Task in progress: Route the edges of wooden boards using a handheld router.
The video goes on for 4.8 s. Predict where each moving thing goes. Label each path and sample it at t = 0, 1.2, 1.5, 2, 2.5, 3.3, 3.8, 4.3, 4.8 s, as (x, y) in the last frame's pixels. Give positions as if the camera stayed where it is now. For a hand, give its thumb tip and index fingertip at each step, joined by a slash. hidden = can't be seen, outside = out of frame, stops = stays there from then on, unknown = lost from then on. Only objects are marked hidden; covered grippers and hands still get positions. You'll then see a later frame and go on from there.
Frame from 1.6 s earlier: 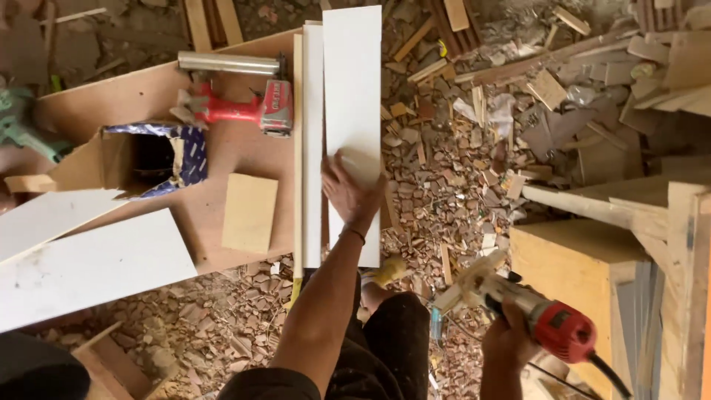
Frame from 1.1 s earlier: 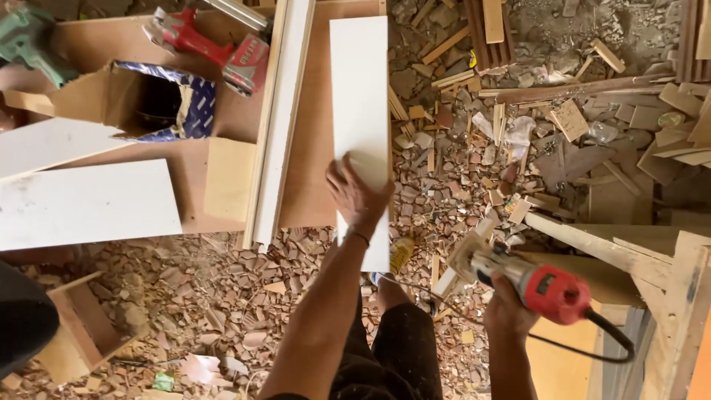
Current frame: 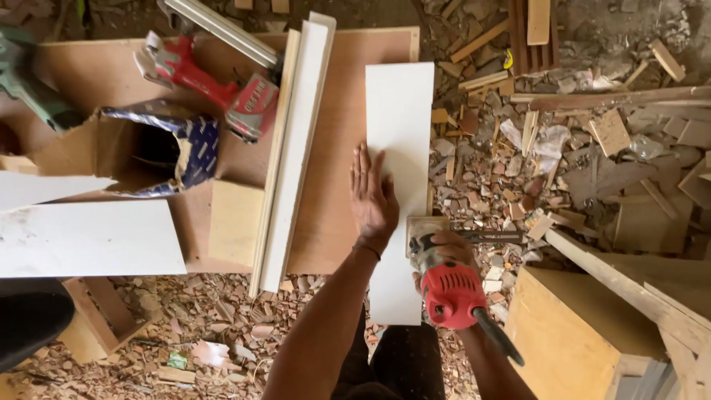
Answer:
red handheld router: (447, 280) (482, 46) (483, 28) (528, 277) (534, 337) (506, 351) (473, 321) (470, 318) (471, 307)
narrow white board: (398, 194) (404, 186) (400, 186) (392, 185) (385, 251) (297, 252) (312, 239) stops
left hand: (388, 169)/(381, 146) (392, 169)/(387, 144) (390, 167)/(384, 143) (429, 169)/(375, 134) (390, 276)/(399, 210) (350, 276)/(386, 234) (393, 269)/(410, 220) (406, 264)/(410, 211) (406, 261)/(407, 214)
right hand: (410, 269)/(437, 244) (433, 66)/(468, 20) (440, 60)/(480, 15) (494, 269)/(525, 258) (500, 327)/(533, 316) (470, 340)/(507, 322) (440, 315)/(473, 294) (437, 309)/(468, 289) (435, 296)/(464, 277)

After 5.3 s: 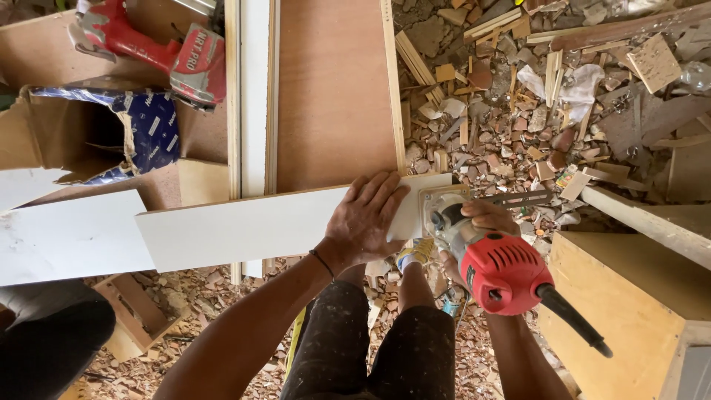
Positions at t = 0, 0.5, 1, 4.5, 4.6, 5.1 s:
red handheld router: (489, 258) (491, 219) (488, 198) (576, 248) (603, 252) (610, 299)
narrow white board: (298, 222) (297, 223) (293, 227) (27, 170) stops
wide white board with smudges: (67, 239) (67, 239) (67, 239) (46, 259) (61, 284) (174, 305)
left hand: (404, 240)/(401, 185) (402, 240)/(402, 184) (404, 243)/(402, 187) (78, 271)/(80, 269) (83, 303)/(85, 298) (269, 347)/(259, 334)
right hand: (438, 251)/(475, 221) (438, 223)/(461, 193) (442, 202)/(460, 173) (607, 240)/(598, 223) (609, 247)/(600, 231) (580, 307)/(595, 276)

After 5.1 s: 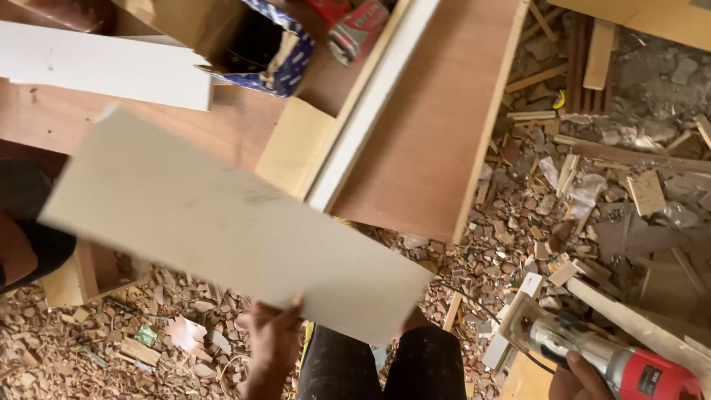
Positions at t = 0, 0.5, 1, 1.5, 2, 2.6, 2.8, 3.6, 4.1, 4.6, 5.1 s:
red handheld router: (605, 358) (586, 375) (561, 398) (429, 380) (305, 313) (329, 301) (336, 293) (346, 296) (355, 298) (377, 305) (402, 313)
wide white board with smudges: (233, 222) (453, 149) (444, 140) (447, 139) (466, 155) (454, 158) (457, 160) stops
left hand: (300, 297)/(288, 285) (413, 201)/(415, 185) (410, 180)/(397, 154) (407, 174)/(396, 148) (451, 234)/(486, 220) (454, 231)/(470, 215) stops

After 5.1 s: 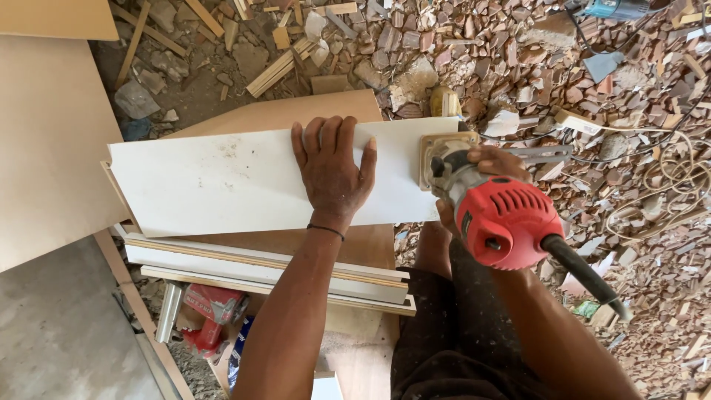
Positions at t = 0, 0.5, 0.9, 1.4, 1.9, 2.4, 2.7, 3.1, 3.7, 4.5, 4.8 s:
red handheld router: (492, 208) (501, 163) (520, 87) (557, 224) (476, 296) (475, 279) (485, 221) (499, 139) (546, 38) (493, 144) (476, 141)
wide white board with smudges: (284, 178) (283, 178) (286, 173) (285, 178) (290, 177) (287, 176) (285, 175) (281, 178) (258, 175) (244, 186) (247, 188)
left hand: (372, 140)/(351, 121) (373, 141)/(351, 120) (371, 138)/(352, 121) (367, 138)/(350, 122) (367, 140)/(350, 123) (367, 140)/(350, 123) (369, 141)/(352, 122) (367, 140)/(349, 121) (359, 139)/(341, 118) (282, 166)/(248, 184) (280, 168)/(248, 181)
right hand: (438, 200)/(482, 159) (441, 161)/(489, 115) (455, 114)/(475, 86) (486, 237)/(536, 201) (434, 282)/(469, 260) (435, 262)/(466, 242) (438, 211)/(484, 181) (450, 138)/(474, 110) (465, 87)/(478, 19) (488, 162)/(456, 146) (474, 161)/(440, 144)

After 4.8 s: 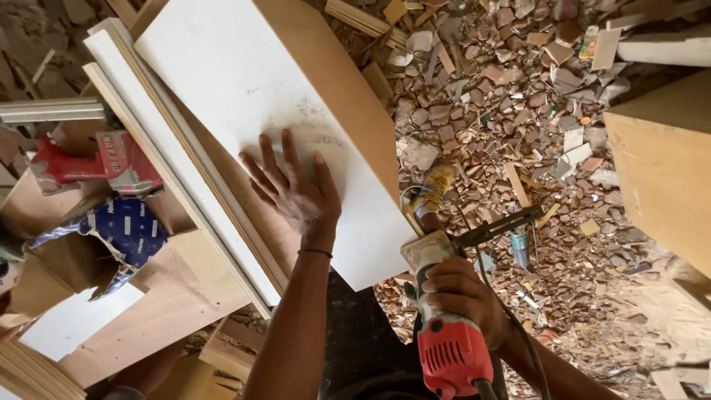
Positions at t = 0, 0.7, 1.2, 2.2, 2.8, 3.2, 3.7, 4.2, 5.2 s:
red handheld router: (447, 322) (383, 227) (276, 51) (301, 9) (451, 315) (430, 288) outside outside (626, 287)
wide white board with smudges: (278, 133) (280, 130) (292, 131) (295, 127) (289, 136) (290, 136) (292, 122) (289, 125) (294, 152)
left hand: (318, 154)/(285, 130) (309, 158)/(283, 133) (318, 157)/(293, 128) (317, 151)/(297, 121) (306, 151)/(291, 120) (309, 153)/(289, 122) (318, 153)/(293, 121) (316, 150)/(292, 121) (335, 117)/(239, 89)
right hand: (430, 323)/(432, 301) (353, 218)/(359, 204) (249, 89)/(233, 28) (289, 62)/(294, 38) (421, 309)/(434, 301) (391, 280)/(403, 266) (209, 27)/outside outside (582, 286)/(620, 261)

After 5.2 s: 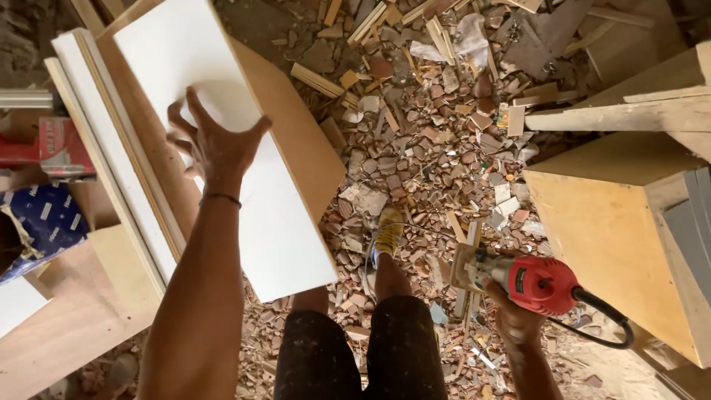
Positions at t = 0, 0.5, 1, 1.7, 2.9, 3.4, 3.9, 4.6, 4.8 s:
red handheld router: (520, 280) (519, 325) (376, 385) (262, 356) (272, 336) (304, 319) (337, 305) (361, 285) (370, 282)
wide white board with smudges: (231, 150) (329, 171) (236, 152) (230, 150) (236, 155) stops
left hand: (269, 122)/(187, 92) (342, 245)/(401, 167) (203, 223)/(285, 229) (280, 223)/(314, 183) (307, 215)/(315, 182) stops
right hand: (486, 283)/(513, 256) (483, 320)/(522, 301) (348, 361)/(393, 355) (245, 323)/(285, 328) (264, 303)/(299, 311) (285, 286)/(328, 296) (314, 274)/(356, 279) (336, 255)/(356, 254) (343, 250)/(373, 250)

